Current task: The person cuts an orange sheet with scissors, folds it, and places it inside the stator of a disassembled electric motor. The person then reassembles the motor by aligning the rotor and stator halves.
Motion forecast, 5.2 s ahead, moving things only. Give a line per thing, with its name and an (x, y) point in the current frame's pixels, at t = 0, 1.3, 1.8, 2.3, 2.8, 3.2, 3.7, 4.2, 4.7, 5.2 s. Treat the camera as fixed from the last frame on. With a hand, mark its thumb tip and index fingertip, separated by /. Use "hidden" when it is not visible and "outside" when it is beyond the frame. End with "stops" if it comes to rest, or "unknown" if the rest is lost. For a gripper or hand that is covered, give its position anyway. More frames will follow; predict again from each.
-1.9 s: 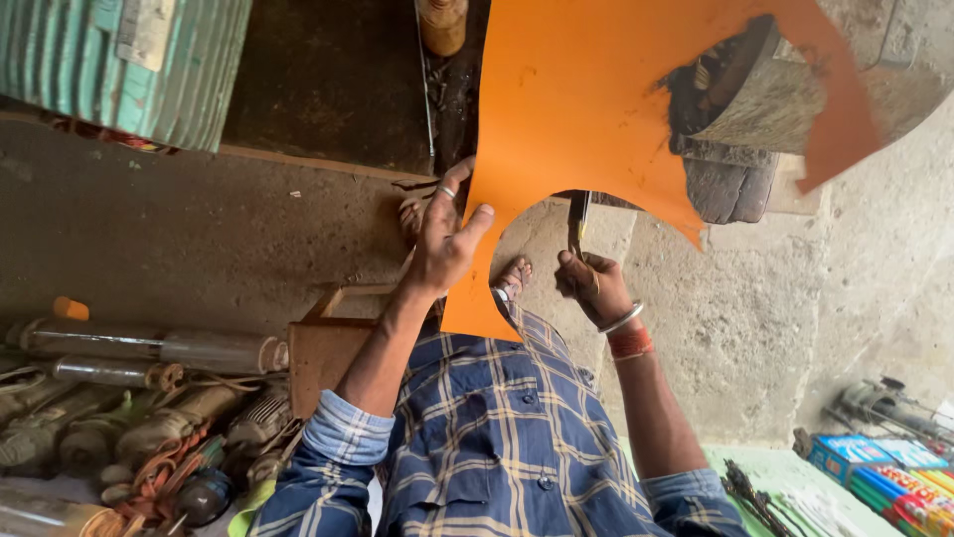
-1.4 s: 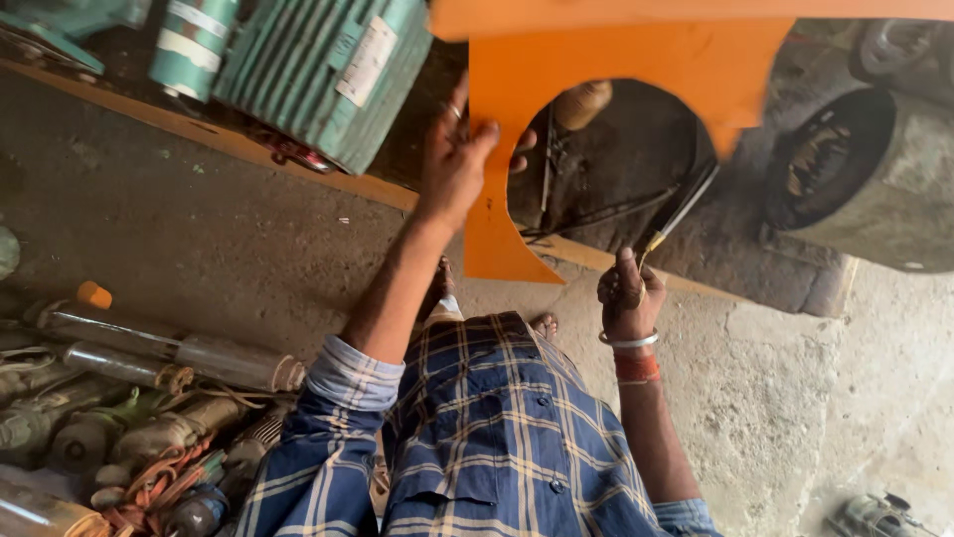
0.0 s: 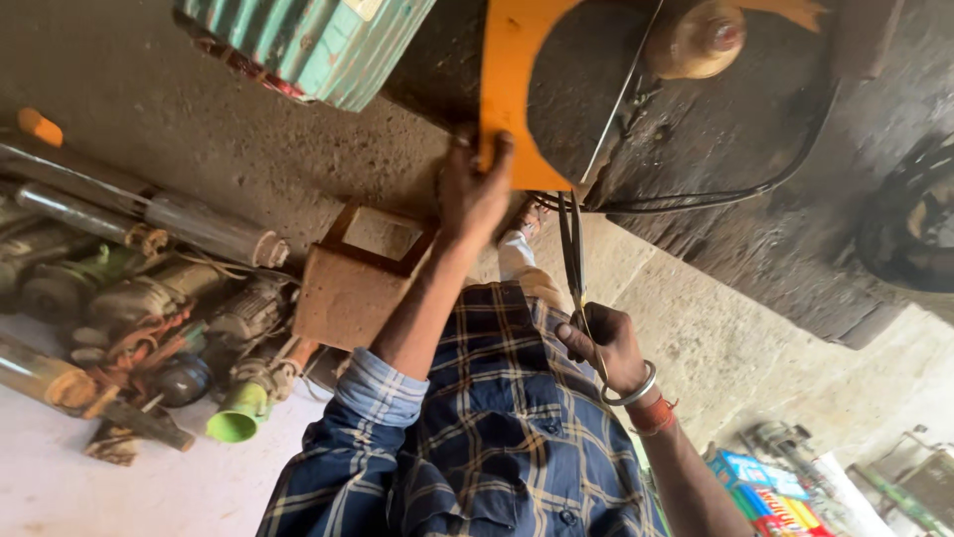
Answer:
large orange sheet: (514, 37) (531, 76) (532, 74) (535, 34) (553, 32) (569, 31) (592, 22) (605, 10) outside outside
brass-handled scissors: (577, 298) (538, 261) (542, 238) (542, 230) (552, 199) (550, 197) (545, 197) (541, 159) (543, 139) (552, 127)
left hand: (508, 138)/(497, 132) (529, 142)/(520, 117) (529, 143)/(516, 120) (535, 67)/(526, 46) (532, 106)/(531, 84) (533, 119)/(530, 105) (529, 74)/(530, 58) (530, 67)/(526, 56) (531, 60)/(536, 58) outside
right hand: (563, 328)/(573, 336) (510, 284)/(520, 302) (513, 260)/(526, 288) (514, 261)/(524, 283) (524, 225)/(532, 249) (521, 220)/(529, 244) (512, 221)/(521, 245) (501, 192)/(538, 209) (516, 172)/(531, 205) (519, 164)/(538, 202)

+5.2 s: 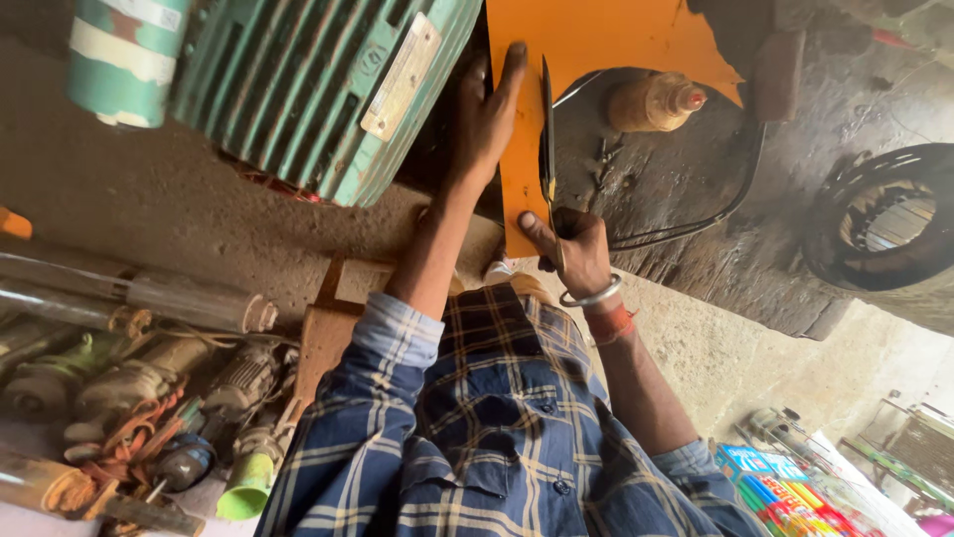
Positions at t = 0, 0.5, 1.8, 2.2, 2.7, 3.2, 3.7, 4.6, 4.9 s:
large orange sheet: (604, 33) outside outside outside outside outside outside outside outside
brass-handled scissors: (549, 182) (584, 114) (600, 40) outside outside outside outside outside outside
left hand: (519, 56)/(482, 49) (561, 2)/(560, 22) outside outside outside outside outside outside outside
right hand: (523, 219)/(543, 248) (560, 151)/(561, 177) (574, 80)/(572, 104) (570, 46)/(584, 87) (580, 4)/(581, 35) outside outside outside outside

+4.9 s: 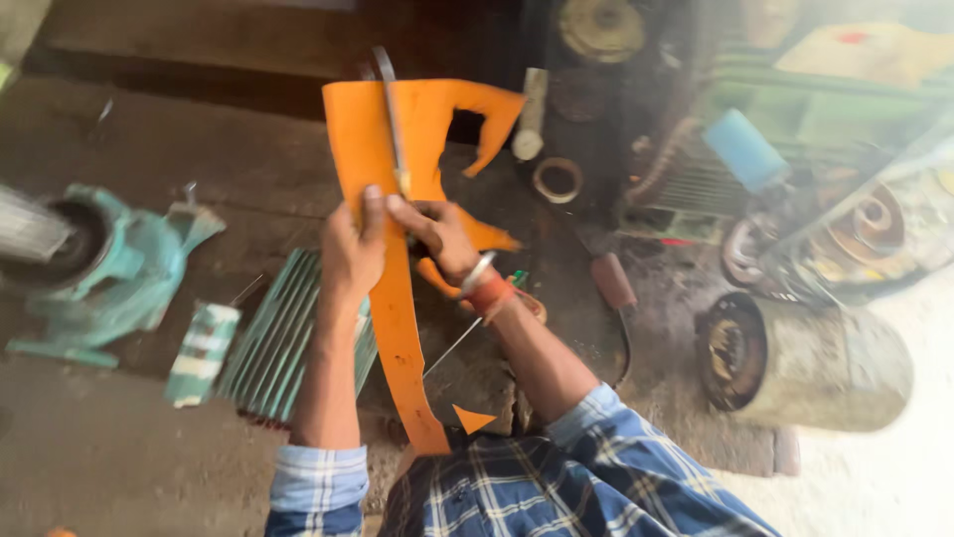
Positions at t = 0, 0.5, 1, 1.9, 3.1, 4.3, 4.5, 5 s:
large orange sheet: (425, 149) (477, 269) stops
long orange strip: (388, 283) (363, 315) (267, 427) (27, 425) (92, 431) (92, 418) (61, 421) (89, 412)
brass-handled scissors: (401, 172) (420, 181) (374, 255) (256, 429) (239, 389) (225, 444) (217, 434) (217, 439)
left hand: (374, 182)/(385, 189) (373, 269)/(377, 290) (321, 378)/(279, 350) (95, 375)/(115, 362) (121, 388)/(148, 372) (126, 384)/(142, 387) (82, 398)/(91, 392) (98, 403)/(112, 402)
right hand: (393, 202)/(390, 229) (408, 205)/(422, 241) (358, 307)/(366, 310) (241, 489)/(271, 462) (226, 436)/(253, 427) (199, 498)/(235, 472) (197, 490)/(226, 470) (198, 489)/(223, 474)

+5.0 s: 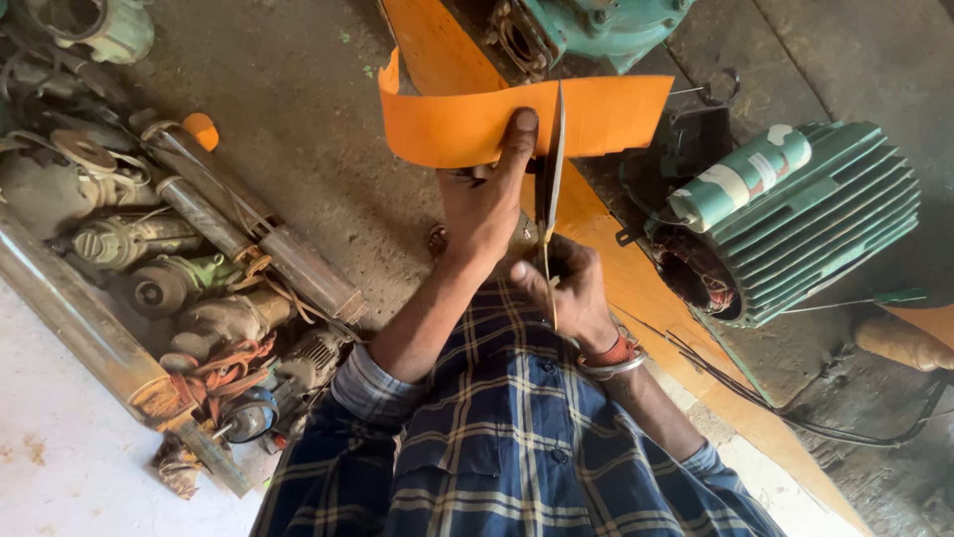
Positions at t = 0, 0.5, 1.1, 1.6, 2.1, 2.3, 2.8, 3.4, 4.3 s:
long orange strip: (499, 122) (504, 126) (533, 106) (520, 122) (470, 130) (491, 127) (492, 134) (508, 122) (493, 113)
brass-handled scissors: (546, 231) (550, 235) (557, 221) (552, 241) (544, 253) (556, 223) (545, 228) (546, 223) (541, 237)
left hand: (525, 126)/(520, 126) (527, 130)/(520, 122) (514, 135)/(512, 130) (496, 135)/(504, 139) (510, 133)/(507, 142) (514, 144)/(510, 139) (519, 152)/(513, 137) (499, 154)/(500, 124) (477, 119)/(482, 135)
right hand: (512, 271)/(520, 262) (517, 270)/(526, 263) (520, 253)/(524, 251) (520, 276)/(528, 273) (511, 293)/(521, 273) (523, 260)/(529, 267) (516, 267)/(517, 254) (514, 259)/(521, 254) (511, 278)/(525, 262)

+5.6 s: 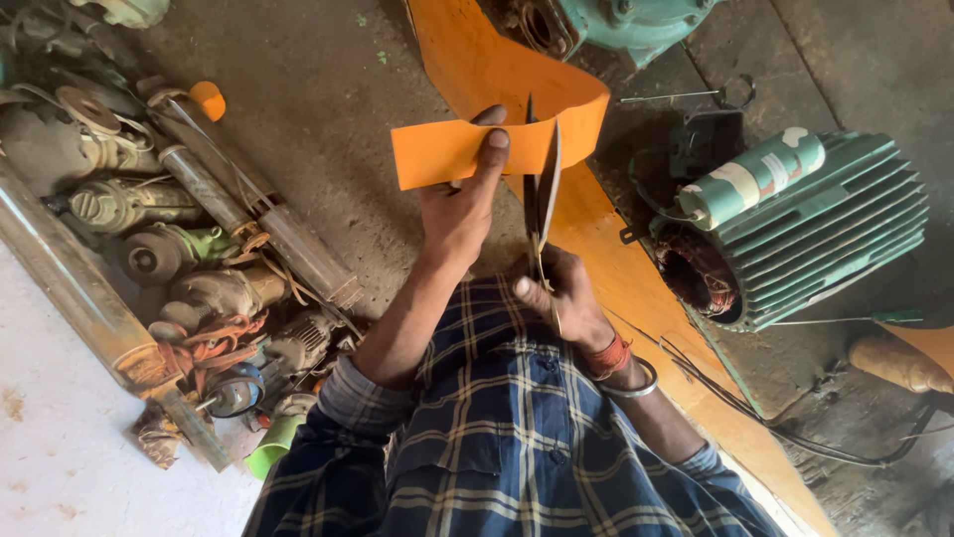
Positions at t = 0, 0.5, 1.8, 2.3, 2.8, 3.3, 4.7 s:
long orange strip: (544, 143) (534, 162) (515, 153) (543, 139) (481, 150) (512, 233) (701, 380)
brass-handled scissors: (538, 246) (540, 253) (536, 246) (525, 237) (686, 384) outside outside
left hand: (501, 143)/(498, 112) (506, 147)/(503, 121) (499, 147)/(504, 139) (508, 147)/(512, 112) (413, 68)/(416, 60) (461, 110)/(457, 158) (738, 332)/(704, 353)
right hand: (513, 286)/(516, 276) (518, 305)/(520, 260) (507, 292)/(503, 262) (494, 272)/(498, 268) (629, 403)/(656, 415) (735, 387)/(763, 407) (761, 389)/(694, 386)

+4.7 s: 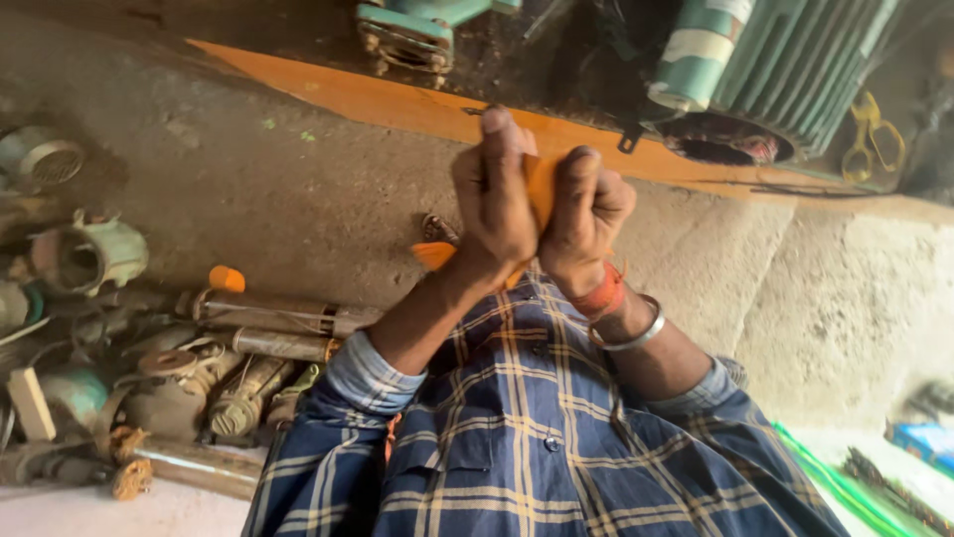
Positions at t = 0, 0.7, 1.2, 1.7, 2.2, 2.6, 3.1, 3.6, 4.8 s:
long orange strip: (537, 194) (511, 149) (540, 147) (505, 161) (538, 140) (546, 143) (545, 134) (554, 131) (514, 170)
left hand: (494, 132)/(518, 170) (470, 128)/(494, 168) (501, 109)/(537, 146) (477, 158)/(494, 206) (497, 126)/(535, 168) (505, 171)/(519, 220) (511, 148)/(547, 168) (514, 166)/(528, 206) (495, 215)/(523, 197)
right hand: (589, 151)/(561, 200) (558, 152)/(534, 193) (558, 142)/(548, 190) (555, 166)/(538, 203) (564, 168)/(545, 202) (605, 142)/(575, 188) (568, 183)/(545, 219) (592, 166)/(566, 201) (541, 218)/(521, 247)

